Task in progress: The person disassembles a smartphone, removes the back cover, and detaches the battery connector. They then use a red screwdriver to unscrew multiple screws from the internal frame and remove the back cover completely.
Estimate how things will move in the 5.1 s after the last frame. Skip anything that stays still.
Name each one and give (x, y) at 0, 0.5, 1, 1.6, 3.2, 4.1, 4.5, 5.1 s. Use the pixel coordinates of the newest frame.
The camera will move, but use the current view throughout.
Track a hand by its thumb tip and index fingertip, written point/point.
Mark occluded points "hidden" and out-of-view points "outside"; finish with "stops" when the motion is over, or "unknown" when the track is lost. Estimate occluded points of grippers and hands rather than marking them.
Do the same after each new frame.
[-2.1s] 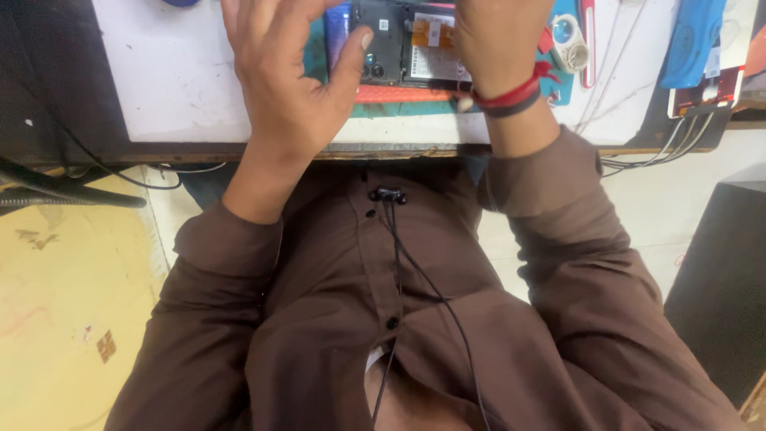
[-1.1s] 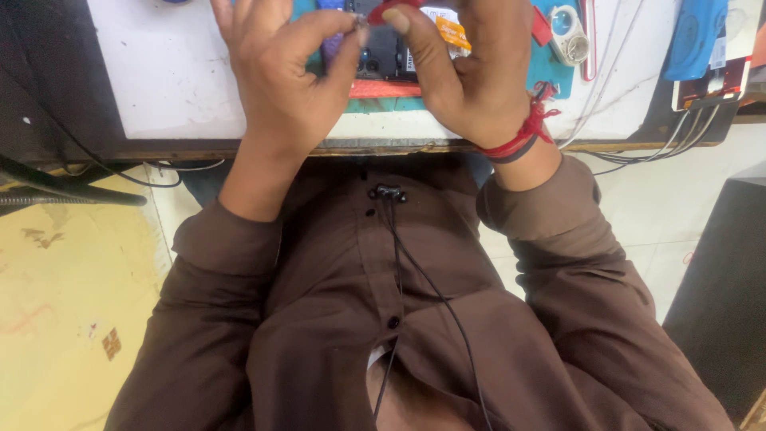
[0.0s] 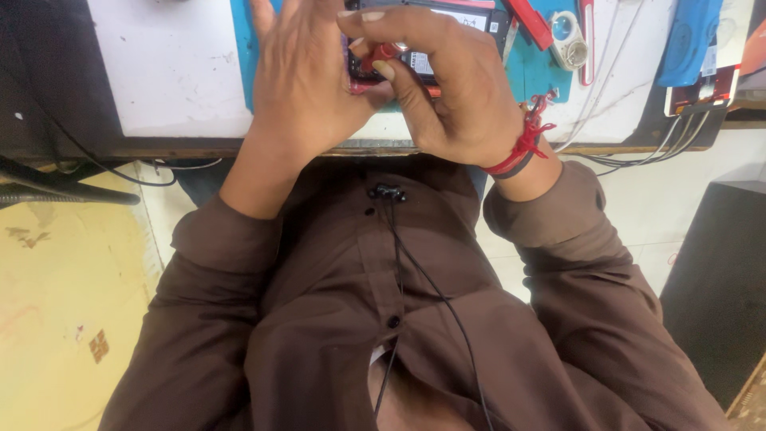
red precision screwdriver: (381, 54) hidden hidden hidden hidden (444, 11) outside (365, 25)
left hand: (388, 82)/(356, 2) (369, 70)/outside (393, 75)/outside (385, 57)/outside (388, 67)/outside (354, 49)/(358, 30) (397, 85)/outside (395, 80)/outside
right hand: (380, 57)/(374, 27) (373, 77)/(407, 62) (398, 71)/(405, 63) (380, 76)/(378, 56) outside (429, 16)/outside (415, 9)/outside (352, 27)/outside

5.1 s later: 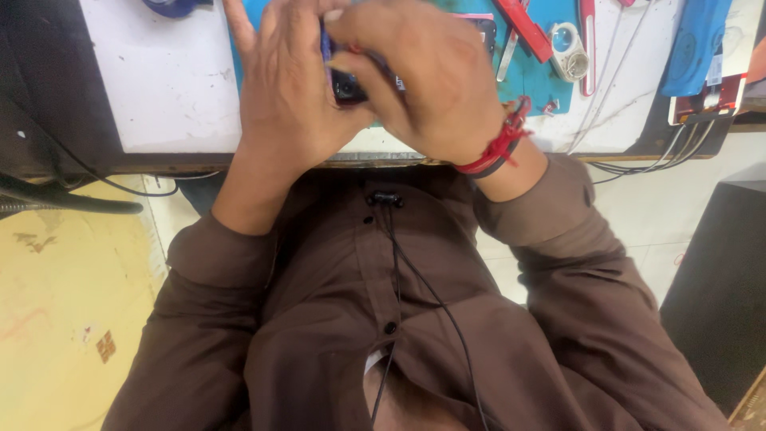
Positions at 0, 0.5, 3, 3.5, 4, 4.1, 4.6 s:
red precision screwdriver: (356, 49) hidden hidden (408, 22) (355, 17) (349, 13) (409, 48)
left hand: (390, 95)/outside (384, 95)/outside (376, 66)/outside (300, 67)/(285, 26) (285, 84)/(263, 22) (288, 80)/(266, 23) (329, 84)/(317, 58)
right hand: (343, 51)/(338, 15) (363, 35)/(353, 8) outside (401, 29)/(429, 2) (353, 31)/outside (350, 27)/outside (415, 57)/(443, 20)

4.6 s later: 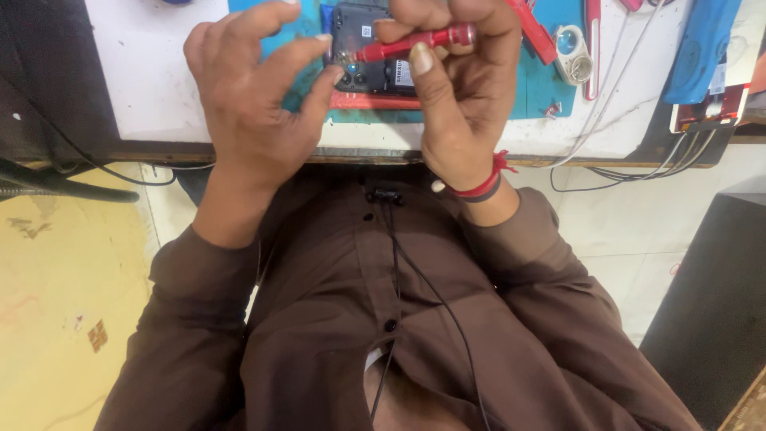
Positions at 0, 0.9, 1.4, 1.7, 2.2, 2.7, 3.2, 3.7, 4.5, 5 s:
red precision screwdriver: (413, 44) (421, 72) (422, 73) (420, 75) (414, 78) (409, 80) (475, 50) (529, 12) (495, 10) (500, 9)
left hand: (331, 78)/(320, 51) (346, 86)/(343, 78) (345, 84)/(342, 71) (346, 83)/(340, 68) (344, 83)/(341, 69) (343, 82)/(336, 70) (371, 110)/(336, 27) (364, 102)/(328, 6) stops
right hand: (419, 54)/(448, 17) (424, 81)/(459, 48) (425, 80)/(465, 42) (426, 83)/(466, 47) (411, 86)/(452, 48) (401, 87)/(433, 47) (484, 60)/(544, 13) (564, 13)/outside (536, 8)/(548, 8) (534, 25)/(533, 3)

